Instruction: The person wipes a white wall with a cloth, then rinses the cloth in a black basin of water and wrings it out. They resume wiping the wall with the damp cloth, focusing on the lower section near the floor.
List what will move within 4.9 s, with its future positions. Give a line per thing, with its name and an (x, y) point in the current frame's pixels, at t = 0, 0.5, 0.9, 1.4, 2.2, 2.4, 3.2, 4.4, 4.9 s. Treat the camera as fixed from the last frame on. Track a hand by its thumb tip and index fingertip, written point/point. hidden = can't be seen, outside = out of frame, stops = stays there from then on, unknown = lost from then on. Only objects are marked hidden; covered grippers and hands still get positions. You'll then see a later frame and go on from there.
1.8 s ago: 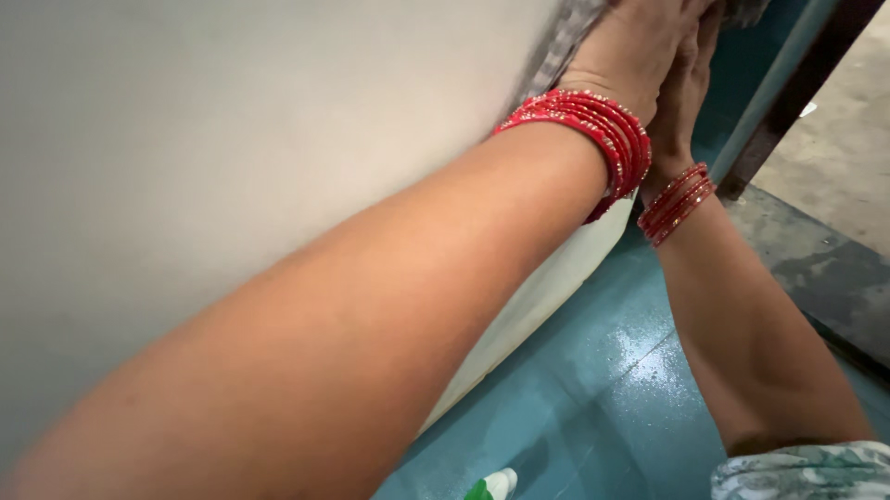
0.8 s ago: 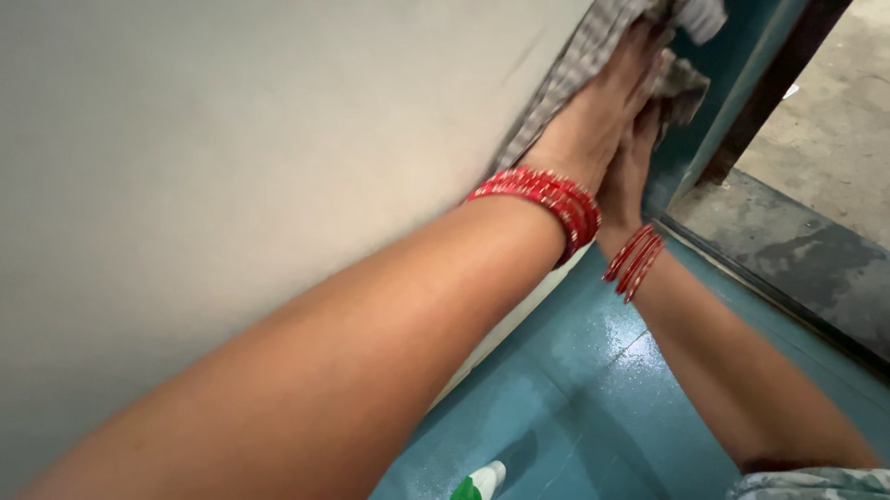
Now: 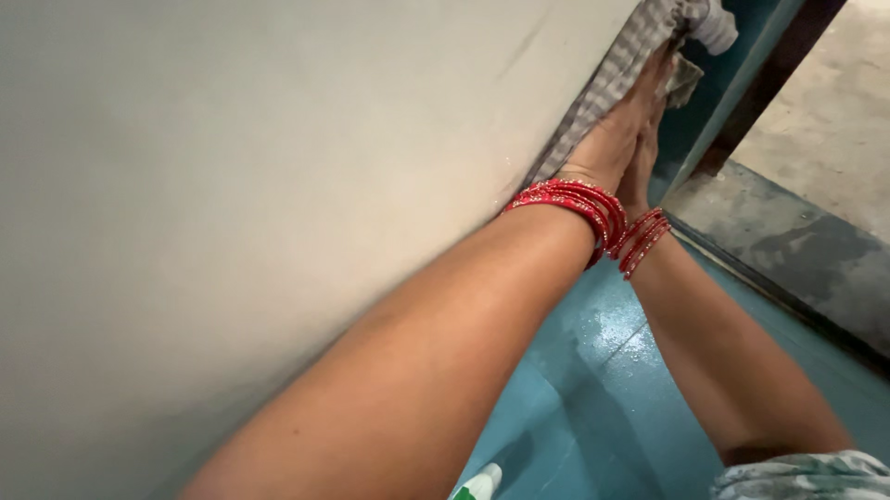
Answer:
grey striped cloth: (623, 69) (603, 102) (580, 135) (574, 161) (569, 190) (550, 205) (572, 230) (529, 246) (504, 261)
left hand: (613, 111)/(680, 61) (578, 175)/(635, 119) (561, 221)/(616, 174) (556, 200)/(622, 182) (536, 224)/(583, 196) (519, 237)/(576, 203) (561, 246)/(580, 214) (467, 297)/(517, 262) (464, 305)/(512, 270)
right hand: (642, 109)/(646, 84) (610, 144)/(626, 114) (551, 206)/(582, 167) (556, 205)/(598, 170) (559, 214)/(583, 190) (551, 223)/(553, 203) (584, 223)/(549, 204) (546, 243)/(528, 230) (534, 255)/(501, 248)

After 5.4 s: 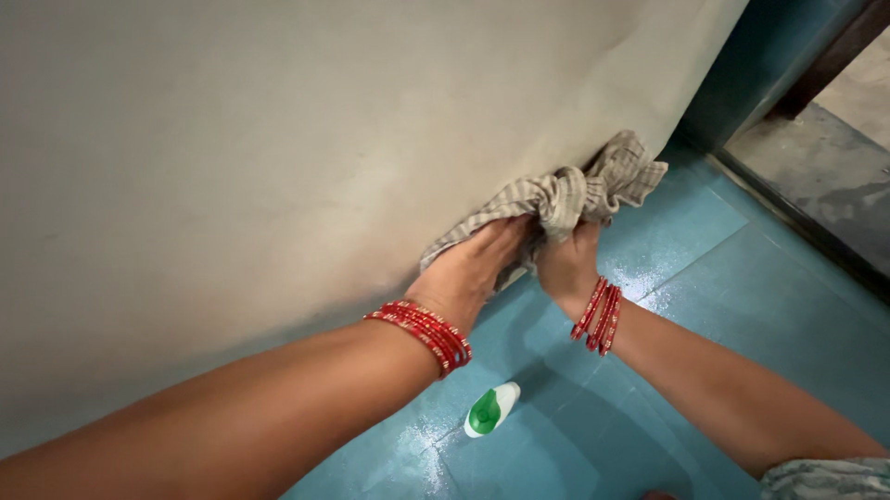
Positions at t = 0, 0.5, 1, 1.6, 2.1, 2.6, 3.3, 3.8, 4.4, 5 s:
grey striped cloth: (553, 199) (545, 218) (490, 276) (407, 259) (375, 338) (381, 356) (336, 376) (375, 395) (208, 263) (299, 261)
left hand: (470, 286)/(527, 236) (465, 286)/(522, 249) (420, 337)/(460, 298) (327, 385)/(367, 323) (331, 425)/(342, 377) (338, 437)/(348, 403) (273, 433)/(269, 420) (243, 469)/(244, 429) outside (271, 373)/(231, 333)
right hand: (553, 207)/(543, 192) (539, 223)/(536, 203) (493, 309)/(482, 288) (419, 310)/(392, 251) (418, 351)/(383, 344) (419, 365)/(395, 352) (446, 334)/(435, 323) (481, 353)/(461, 295) (394, 136)/(428, 12) (366, 297)/(344, 257)

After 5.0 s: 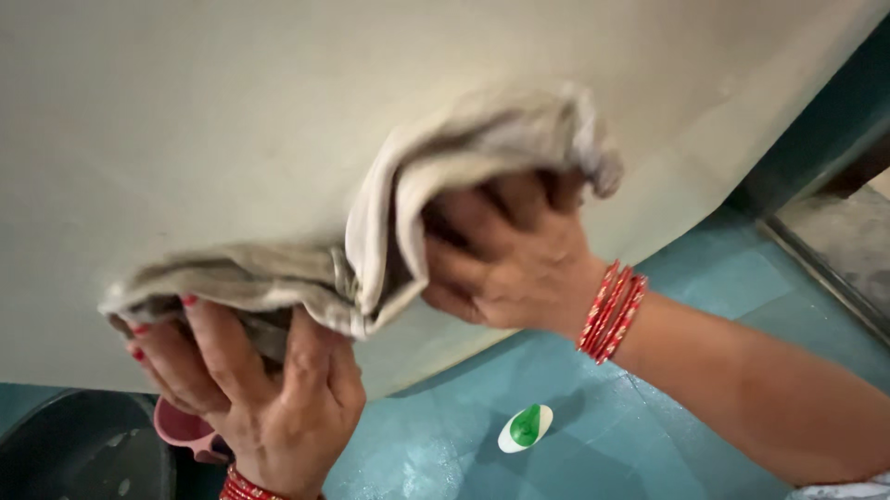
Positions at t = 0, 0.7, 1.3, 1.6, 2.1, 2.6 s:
grey striped cloth: (373, 236) (408, 321) (352, 341) (334, 369) (363, 380) (388, 376)
left hand: (334, 336)/(308, 293) (370, 387)/(366, 374) (341, 403)/(275, 393) (332, 422)/(285, 389) (375, 421)/(341, 403) (394, 417)/(366, 390)
right hand: (427, 274)/(416, 235) (438, 342)/(414, 326) (379, 367)/(341, 356) (360, 396)/(319, 368) (398, 387)/(359, 377) (432, 375)/(396, 367)

